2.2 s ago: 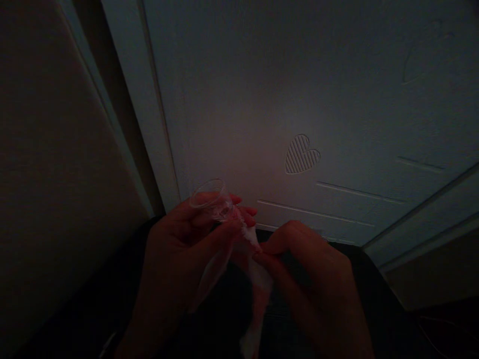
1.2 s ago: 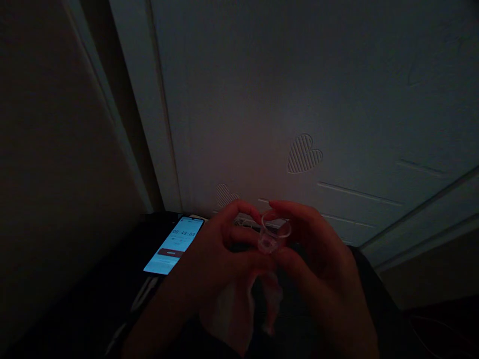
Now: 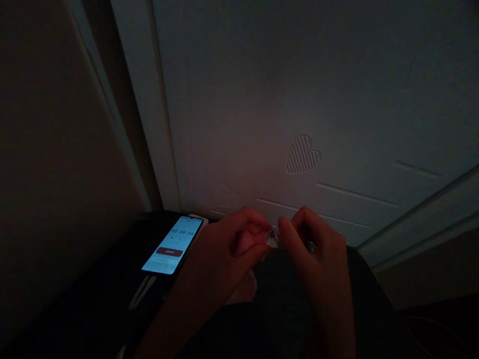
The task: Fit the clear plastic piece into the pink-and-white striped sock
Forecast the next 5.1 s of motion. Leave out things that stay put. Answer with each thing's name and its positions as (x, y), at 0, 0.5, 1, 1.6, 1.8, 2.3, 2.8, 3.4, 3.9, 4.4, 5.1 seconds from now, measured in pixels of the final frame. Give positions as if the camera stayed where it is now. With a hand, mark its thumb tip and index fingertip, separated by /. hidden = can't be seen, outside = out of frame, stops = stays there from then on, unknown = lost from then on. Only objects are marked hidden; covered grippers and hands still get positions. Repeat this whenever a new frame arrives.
small clear stemmed cup: (275, 237) (267, 232) (270, 228) (269, 228) (272, 230) (286, 232) (285, 236) (272, 229) (287, 235) (287, 246) (284, 222)
pink-and-white striped sock: (245, 274) (244, 241) (242, 271) (243, 268) (243, 240) (253, 248) (242, 280) (231, 261) (237, 287) (232, 304) (237, 253)
left hand: (270, 243)/(273, 231) (256, 233)/(265, 217) (259, 231)/(257, 224) (252, 231)/(254, 223) (256, 233)/(258, 220) (278, 245)/(272, 207) (270, 244)/(268, 203) (257, 228)/(254, 207) (270, 242)/(269, 240) (268, 270)/(268, 273) (243, 220)/(253, 212)
right hand: (283, 221)/(294, 242) (272, 235)/(275, 216) (280, 233)/(278, 223) (277, 239)/(277, 216) (269, 243)/(279, 220) (273, 238)/(290, 218) (273, 242)/(292, 222) (286, 241)/(288, 209) (299, 226)/(294, 219) (297, 234)/(293, 224) (309, 232)/(312, 217)

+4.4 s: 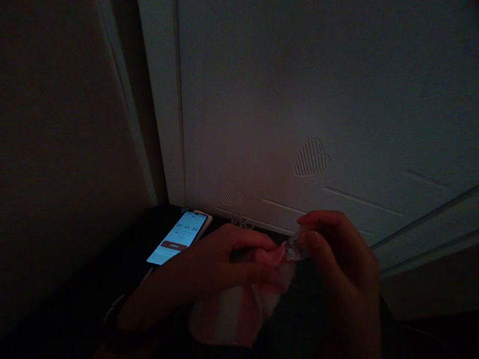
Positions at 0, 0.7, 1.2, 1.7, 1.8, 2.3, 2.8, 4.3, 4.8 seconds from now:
small clear stemmed cup: (297, 246) (294, 223) (291, 223) (294, 225) (291, 228) (287, 214) (280, 215) (296, 240) (286, 241)
pink-and-white striped sock: (241, 299) (246, 250) (245, 251) (254, 257) (249, 256) (246, 251) (244, 243) hidden (239, 247)
left hand: (277, 268)/(276, 272) (253, 218)/(262, 211) (258, 218)/(265, 207) (273, 218)/(275, 211) (270, 215)/(271, 209) (262, 209)/(259, 198) (259, 207)/(260, 193) unknown
right hand: (308, 235)/(304, 225) (318, 234)/(323, 219) (303, 239)/(314, 219) (292, 248)/(301, 222) (289, 251)/(301, 225) (295, 246)/(302, 226) (292, 246)/(291, 230) (286, 254)/(283, 230) (281, 253)/(275, 230)

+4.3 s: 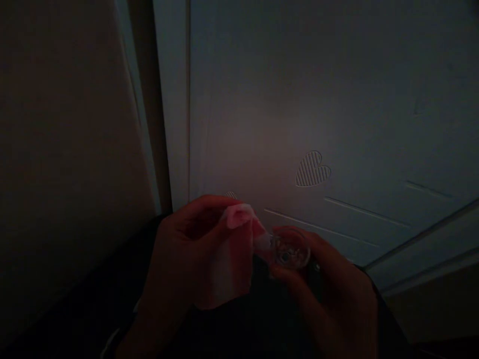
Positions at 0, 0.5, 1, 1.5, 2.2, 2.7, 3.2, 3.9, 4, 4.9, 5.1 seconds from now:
small clear stemmed cup: (288, 250) (278, 251) (286, 247) (285, 244) (291, 242) (292, 241) (292, 240) (262, 227) (264, 228) (264, 225) (264, 220)
pink-and-white striped sock: hidden (231, 255) (236, 286) (230, 285) (221, 280) (228, 286) (257, 291) (228, 266) (226, 277) (211, 275) (207, 275)
right hand: (278, 265)/(275, 239) (272, 263)/(267, 239) (277, 257)/(273, 232) (277, 257)/(280, 227) (279, 248)/(290, 233) (275, 251)/(287, 235) (276, 249)/(291, 232) (293, 245)/(271, 235) (292, 248)/(276, 233) (296, 248)/(284, 228) (289, 247)/(284, 223)

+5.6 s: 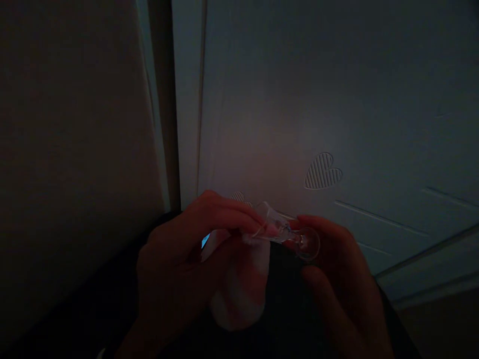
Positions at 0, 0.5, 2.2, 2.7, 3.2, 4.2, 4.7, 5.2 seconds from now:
small clear stemmed cup: (284, 229) (282, 235) (280, 232) (280, 231) (278, 241) (290, 240) (282, 240) (284, 240)
pink-and-white striped sock: (241, 279) (237, 284) hidden hidden (255, 272) (255, 276) (253, 276) (264, 281)
right hand: (304, 263)/(303, 227) (296, 262)/(297, 237) (306, 253)/(304, 230) (296, 251)/(304, 224) (296, 271)/(286, 239) (300, 267)/(300, 247) (293, 267)/(287, 244) (315, 255)/(298, 247)

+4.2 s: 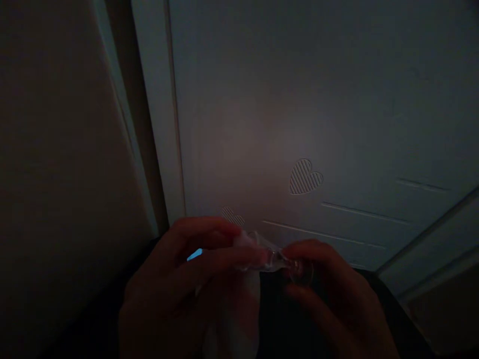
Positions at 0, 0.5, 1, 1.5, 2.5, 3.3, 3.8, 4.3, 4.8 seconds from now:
small clear stemmed cup: (274, 257) (267, 258) (268, 258) (266, 261) (271, 265) (272, 261) (276, 268) (270, 253) (274, 263)
pink-and-white striped sock: (236, 306) (235, 306) (247, 310) (225, 317) (245, 308) (239, 315) (240, 319) (238, 309) (238, 313)
left hand: (232, 267)/(255, 262) (229, 270)/(246, 256) (233, 262)/(248, 257) (226, 269)/(244, 263) (237, 271)/(251, 263) (238, 268)/(250, 260) (242, 266)/(256, 262) (234, 266)/(246, 258) (234, 271)/(249, 264)
right hand: (287, 285)/(283, 265) (280, 286)/(272, 262) (299, 270)/(282, 265) (288, 291)/(286, 265) (292, 286)/(288, 262) (305, 275)/(290, 273) (306, 294)/(299, 270) (297, 285)/(291, 249) (298, 289)/(293, 263)

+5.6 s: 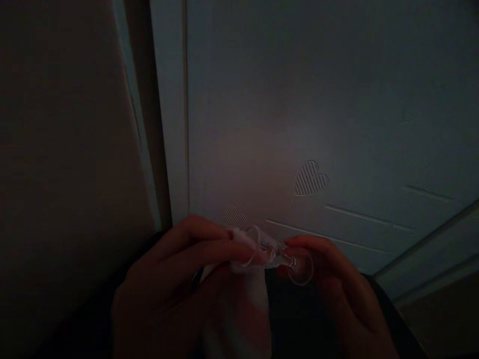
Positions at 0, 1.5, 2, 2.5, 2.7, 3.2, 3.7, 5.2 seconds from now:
small clear stemmed cup: (275, 254) (272, 255) (273, 257) (270, 249) (270, 248) (273, 249) (273, 245) (276, 243)
pink-and-white striped sock: (240, 307) (238, 313) (243, 311) (239, 310) (242, 311) (241, 304) (236, 301) (243, 283)
left hand: (236, 262)/(254, 258) (241, 260)/(254, 258) (239, 259)/(253, 254) (237, 259)/(249, 253) (235, 258)/(247, 253) (240, 256)/(250, 248) (241, 251)/(251, 247) (248, 247)/(250, 244)
right hand: (310, 275)/(295, 248) (298, 274)/(283, 260) (294, 286)/(293, 259) (285, 281)/(286, 248) (294, 271)/(279, 251) (296, 274)/(293, 252) (292, 268)/(294, 240) (293, 268)/(297, 239)

